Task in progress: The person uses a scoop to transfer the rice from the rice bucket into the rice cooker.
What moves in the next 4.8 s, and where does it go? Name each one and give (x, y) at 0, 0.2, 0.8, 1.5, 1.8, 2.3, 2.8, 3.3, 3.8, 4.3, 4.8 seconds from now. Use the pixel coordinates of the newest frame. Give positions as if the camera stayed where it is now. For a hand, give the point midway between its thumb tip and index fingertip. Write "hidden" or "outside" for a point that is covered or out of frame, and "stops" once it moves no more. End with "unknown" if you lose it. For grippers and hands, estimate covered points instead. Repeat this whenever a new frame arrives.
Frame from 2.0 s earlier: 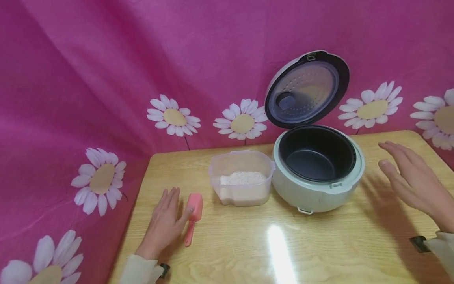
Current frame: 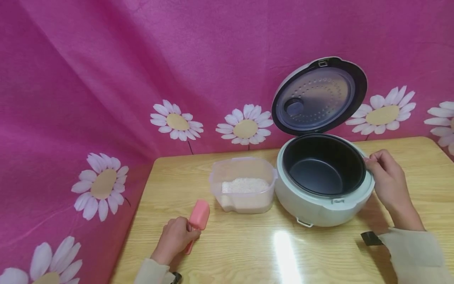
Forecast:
pink plastic scoop: (198, 219) (197, 219) (189, 215) (188, 208) (186, 199) (190, 184) (193, 177) (201, 171) (219, 170) (227, 174) (230, 181)
left hand: (198, 230) (198, 231) (190, 225) (186, 212) (185, 203) (186, 190) (187, 183) (192, 177) (208, 172) (219, 176) (224, 178)

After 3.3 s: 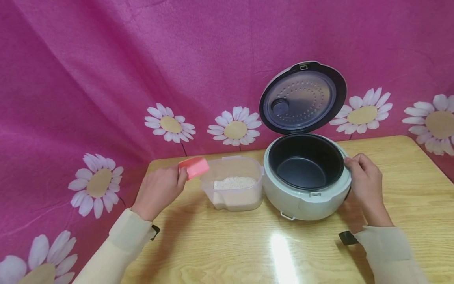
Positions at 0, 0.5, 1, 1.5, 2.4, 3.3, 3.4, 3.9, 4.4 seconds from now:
pink plastic scoop: (192, 169) (208, 167) (216, 172) (220, 179) (226, 184) (230, 184) stops
left hand: (184, 175) (199, 170) (209, 174) (215, 176) (225, 179) (227, 181) stops

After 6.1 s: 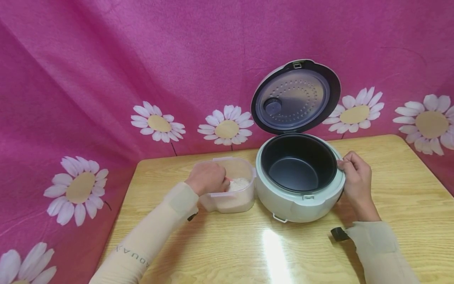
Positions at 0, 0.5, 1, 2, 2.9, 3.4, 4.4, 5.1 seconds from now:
pink plastic scoop: (229, 185) (231, 184) (234, 183) (236, 179) (231, 173) (227, 170) (225, 162) (243, 156)
left hand: (224, 182) (224, 181) (227, 179) (229, 176) (221, 171) (218, 169) (214, 163) (227, 155)

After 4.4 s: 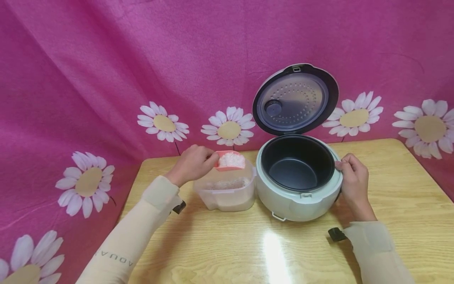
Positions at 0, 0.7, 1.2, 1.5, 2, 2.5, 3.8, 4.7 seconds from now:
pink plastic scoop: (227, 161) (244, 155) (255, 154) (259, 156) (266, 157) (270, 158) stops
left hand: (216, 161) (229, 154) (241, 152) (245, 152) (252, 153) (258, 153) stops

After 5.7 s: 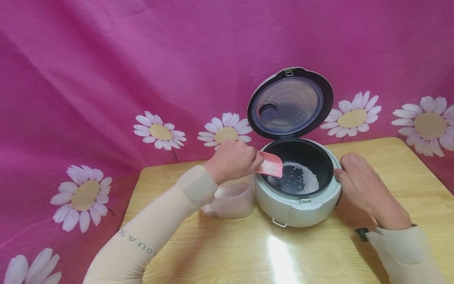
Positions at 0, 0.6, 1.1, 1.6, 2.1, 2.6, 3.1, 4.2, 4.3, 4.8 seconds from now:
pink plastic scoop: (267, 164) (272, 163) (271, 164) (274, 164) (273, 164) (266, 159) (237, 154) (221, 179) (221, 180) (223, 184)
left hand: (254, 158) (258, 159) (257, 160) (258, 160) (259, 159) (252, 154) (223, 153) (211, 176) (212, 178) (216, 181)

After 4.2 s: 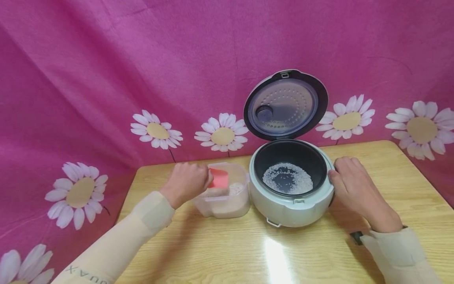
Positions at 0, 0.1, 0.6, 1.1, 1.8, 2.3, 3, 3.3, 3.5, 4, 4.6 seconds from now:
pink plastic scoop: (216, 178) (216, 179) (219, 184) (217, 186) (216, 190) (218, 190) (219, 190) stops
left hand: (207, 176) (208, 177) (212, 181) (212, 182) (213, 181) (214, 184) (215, 188) (217, 188) stops

